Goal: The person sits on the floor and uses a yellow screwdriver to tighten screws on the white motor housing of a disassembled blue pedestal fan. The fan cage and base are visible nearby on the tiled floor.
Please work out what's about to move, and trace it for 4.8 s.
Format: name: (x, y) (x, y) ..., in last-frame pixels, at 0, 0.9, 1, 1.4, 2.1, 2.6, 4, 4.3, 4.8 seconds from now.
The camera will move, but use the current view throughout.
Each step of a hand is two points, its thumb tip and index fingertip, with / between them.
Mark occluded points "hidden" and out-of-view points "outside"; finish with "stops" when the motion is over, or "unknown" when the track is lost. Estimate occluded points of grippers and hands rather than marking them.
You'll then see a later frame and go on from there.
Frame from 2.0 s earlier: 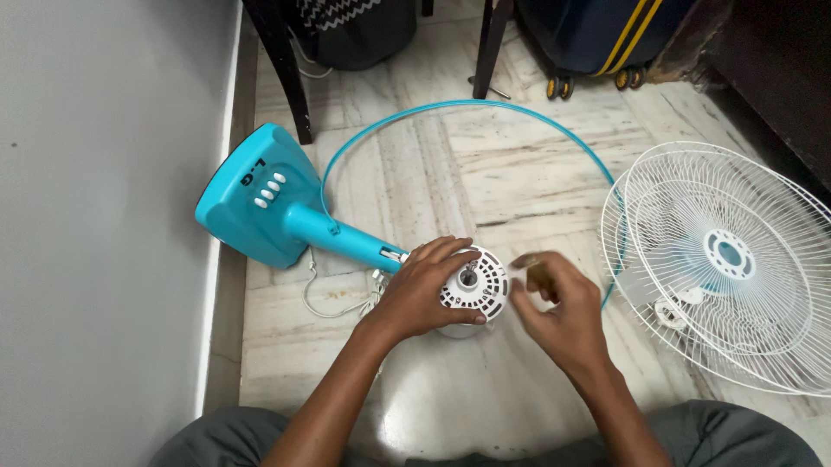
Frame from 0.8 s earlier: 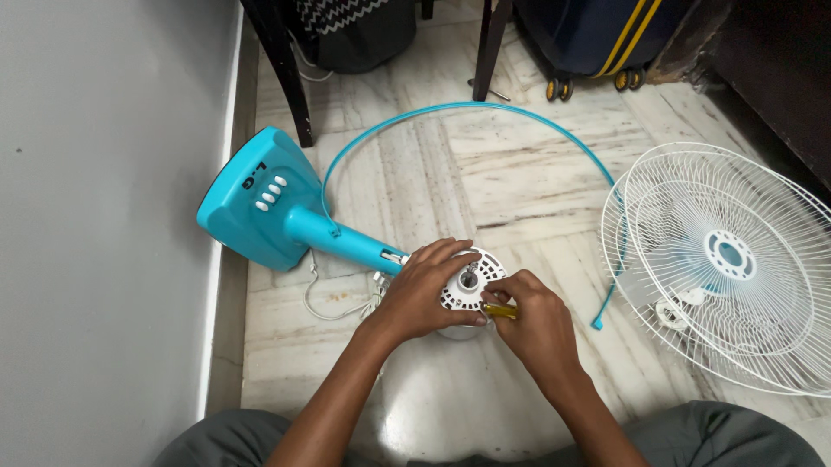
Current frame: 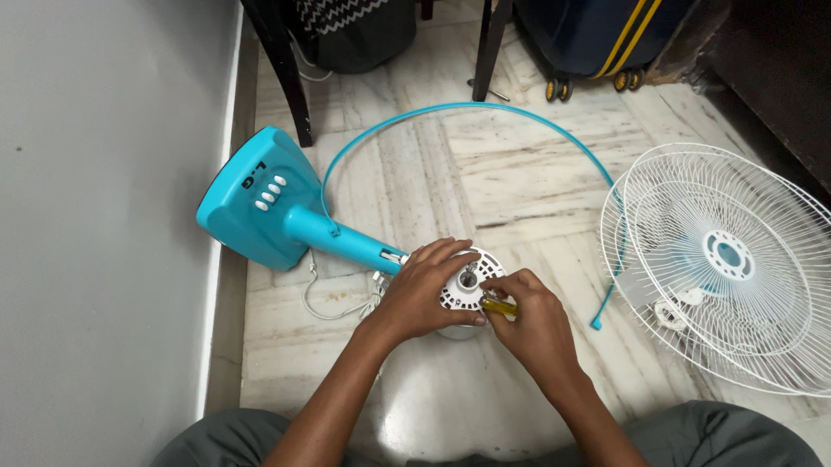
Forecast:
yellow screwdriver: (499, 306) (502, 305) (500, 305) (496, 307) (500, 308) (493, 305) (499, 305) (498, 312) (517, 301)
right hand: (490, 310)/(486, 287) (492, 305)/(490, 288) (491, 308)/(489, 289) (489, 313)/(487, 291) (496, 306)/(489, 291) (497, 309)/(492, 291) (489, 309)/(493, 285) (490, 316)/(487, 290) (504, 284)/(507, 271)

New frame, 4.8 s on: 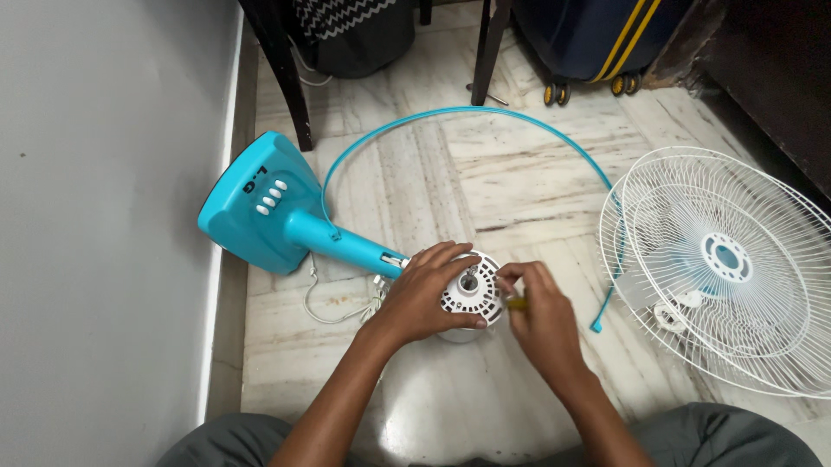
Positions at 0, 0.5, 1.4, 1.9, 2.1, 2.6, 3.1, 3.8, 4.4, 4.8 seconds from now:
blue pedestal fan body with white motor housing: (341, 243) (341, 243) (347, 244) (344, 244) (345, 244) (342, 249) (339, 270) (335, 280) stops
yellow screwdriver: (515, 304) (591, 280) (580, 288) (592, 287) (607, 289) (598, 269) (578, 269) (520, 271) (514, 269) (498, 271)
left hand: (482, 333)/(477, 259) (481, 330)/(477, 260) (482, 329)/(476, 261) (483, 329)/(476, 260) (473, 346)/(478, 264) (474, 336)/(467, 257) (491, 329)/(461, 258) (497, 310)/(454, 252) (508, 319)/(455, 242) (494, 328)/(454, 235)
right hand: (503, 286)/(506, 274) (565, 278)/(571, 275) (571, 290)/(578, 291) (576, 279)/(583, 279) (594, 274)/(585, 280) (592, 272)/(589, 264) (583, 258)/(583, 248) (515, 272)/(530, 255) (507, 271)/(525, 254) (486, 280)/(497, 257)

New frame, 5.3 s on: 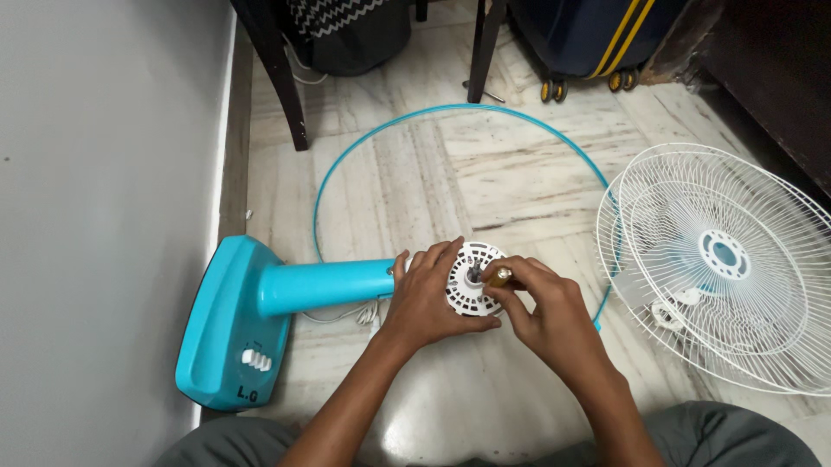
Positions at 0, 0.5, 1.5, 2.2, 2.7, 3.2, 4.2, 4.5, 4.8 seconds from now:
right hand: (492, 293)/(491, 276) (494, 282)/(503, 252) (497, 281)/(493, 259) (505, 274)/(513, 258) (506, 279)/(503, 261) (487, 287)/(507, 274) (488, 280)/(514, 273) (495, 288)/(498, 264) (502, 289)/(489, 264)

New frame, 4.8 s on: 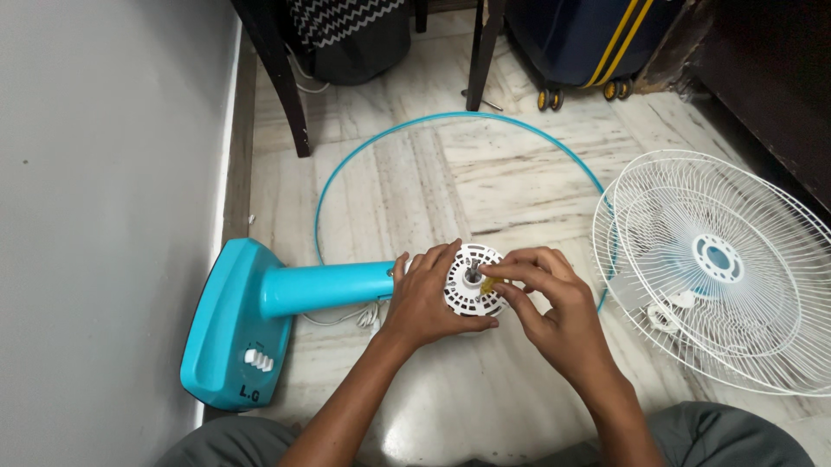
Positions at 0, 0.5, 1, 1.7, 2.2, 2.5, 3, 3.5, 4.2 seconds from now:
right hand: (499, 289)/(486, 266) (487, 280)/(496, 267) (509, 274)/(497, 249) (490, 292)/(488, 261) (482, 283)/(495, 262) (487, 289)/(506, 253) (481, 294)/(486, 265) (495, 285)/(494, 259) (491, 283)/(501, 266)

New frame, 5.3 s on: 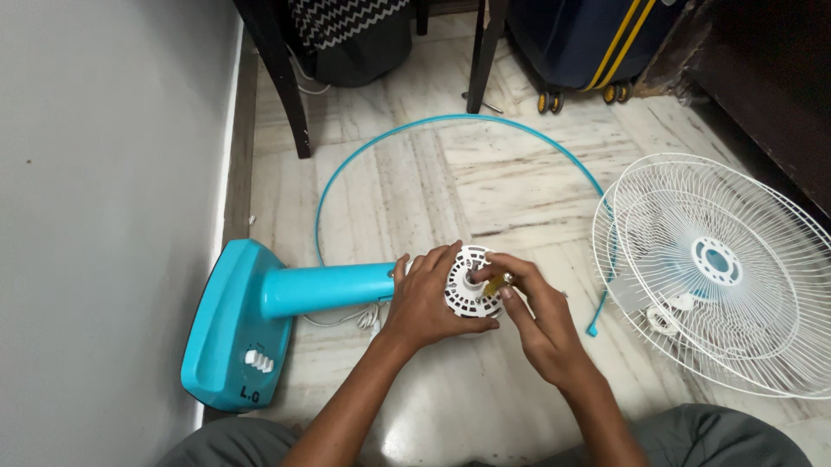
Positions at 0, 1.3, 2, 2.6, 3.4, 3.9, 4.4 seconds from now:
yellow screwdriver: (495, 285) (512, 305) hidden hidden (510, 304) stops
right hand: (501, 289)/(488, 258) (485, 308)/(489, 293) (484, 308)/(478, 296) (488, 307)/(480, 298) (476, 308)/(487, 295) (486, 305)/(478, 296) (484, 306)/(480, 296)

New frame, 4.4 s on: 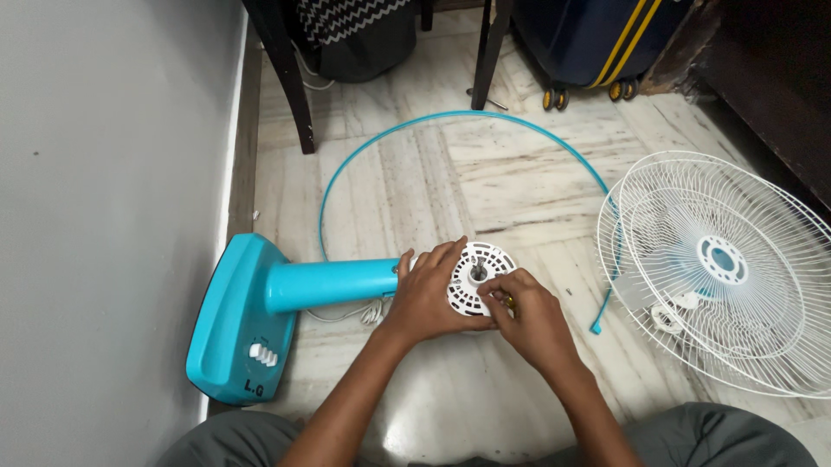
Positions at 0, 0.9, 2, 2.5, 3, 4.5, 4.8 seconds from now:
yellow screwdriver: (509, 302) (511, 304) (504, 308) (502, 306) (501, 306) (595, 306) (585, 307)
right hand: (487, 302)/(484, 292) (480, 304)/(492, 292) (489, 300)/(483, 291) (487, 301)/(481, 290) (481, 298)/(487, 289) (576, 295)/(583, 290) (572, 302)/(574, 297)

